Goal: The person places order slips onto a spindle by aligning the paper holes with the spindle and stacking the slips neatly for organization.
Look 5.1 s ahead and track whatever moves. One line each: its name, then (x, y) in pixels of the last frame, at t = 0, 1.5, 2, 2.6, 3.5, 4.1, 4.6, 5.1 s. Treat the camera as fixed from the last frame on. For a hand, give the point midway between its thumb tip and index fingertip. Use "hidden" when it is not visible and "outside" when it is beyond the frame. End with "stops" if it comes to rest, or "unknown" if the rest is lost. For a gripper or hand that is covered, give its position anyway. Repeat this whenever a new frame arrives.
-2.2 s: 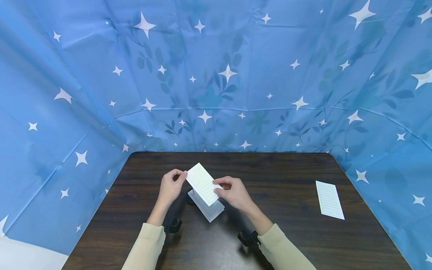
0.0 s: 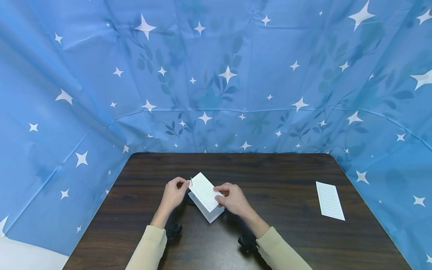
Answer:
white lined order slip: (206, 191) (206, 198) (206, 200) (206, 202) stops
left hand: (191, 183) (193, 190) (194, 192) (194, 193) stops
right hand: (217, 195) (218, 200) (219, 202) (219, 204) (221, 205) (222, 204) (225, 203) (227, 203)

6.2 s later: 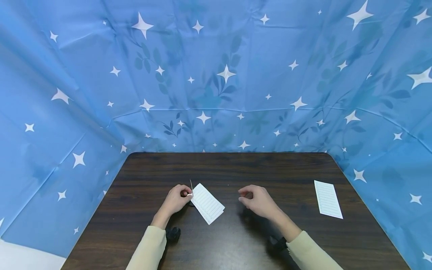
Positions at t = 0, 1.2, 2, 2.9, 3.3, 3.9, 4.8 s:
right hand: (243, 196) (265, 191) (283, 189) (302, 190) (311, 191) (322, 194) (333, 200)

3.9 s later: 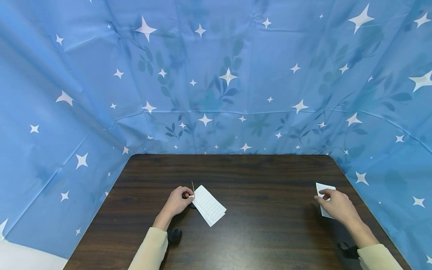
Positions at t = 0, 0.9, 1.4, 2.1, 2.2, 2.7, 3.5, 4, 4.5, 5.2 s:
white lined order slip: (326, 198) (328, 201) (329, 201) (325, 199) (324, 198) (318, 197) (313, 195) (309, 197) (304, 198) (297, 194)
right hand: (324, 196) (335, 202) (340, 206) (333, 206) (332, 206) (326, 203) (324, 200) (321, 199) (318, 200) (309, 196)

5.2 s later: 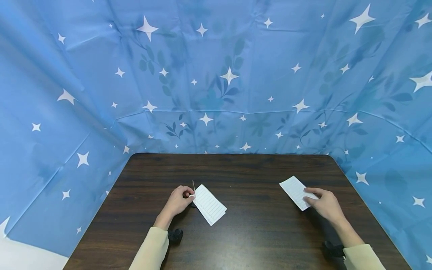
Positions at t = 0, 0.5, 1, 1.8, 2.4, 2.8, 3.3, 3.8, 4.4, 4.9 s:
white lined order slip: (298, 193) (293, 191) (287, 189) (279, 187) (274, 184) (268, 183) (261, 182) (253, 181) (247, 180) (240, 180)
right hand: (309, 195) (303, 194) (298, 192) (290, 189) (285, 186) (280, 184) (272, 185) (264, 184) (257, 183) (251, 183)

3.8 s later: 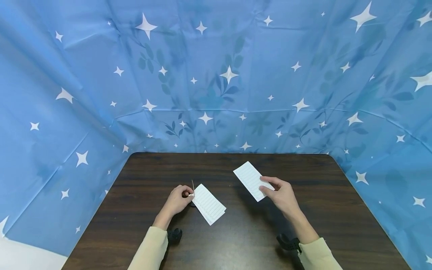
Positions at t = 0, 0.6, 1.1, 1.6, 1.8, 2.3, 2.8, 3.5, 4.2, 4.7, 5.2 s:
white lined order slip: (252, 181) (246, 179) (240, 179) (234, 178) (233, 178) (229, 177) (224, 176) (216, 178) (211, 179) stops
left hand: (196, 196) (196, 196) (195, 196) (195, 197) (195, 197) (195, 197) (195, 196) (195, 196) (196, 196) (195, 196) (192, 188)
right hand: (264, 184) (257, 183) (251, 182) (246, 181) (244, 181) (240, 180) (235, 179) (228, 180) (222, 181) stops

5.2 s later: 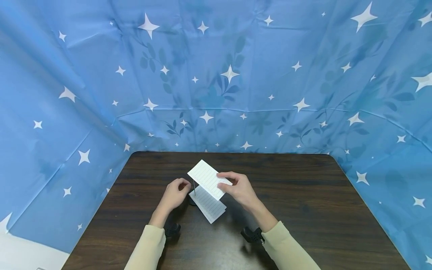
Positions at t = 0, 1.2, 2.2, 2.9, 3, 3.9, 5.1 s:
white lined order slip: (209, 179) (208, 180) (207, 183) (208, 184) (208, 184) (208, 187) (209, 191)
left hand: (193, 186) (193, 173) (192, 175) (192, 177) (192, 177) (193, 180) (193, 184)
right hand: (220, 181) (218, 182) (217, 185) (218, 187) (218, 187) (218, 190) (218, 193)

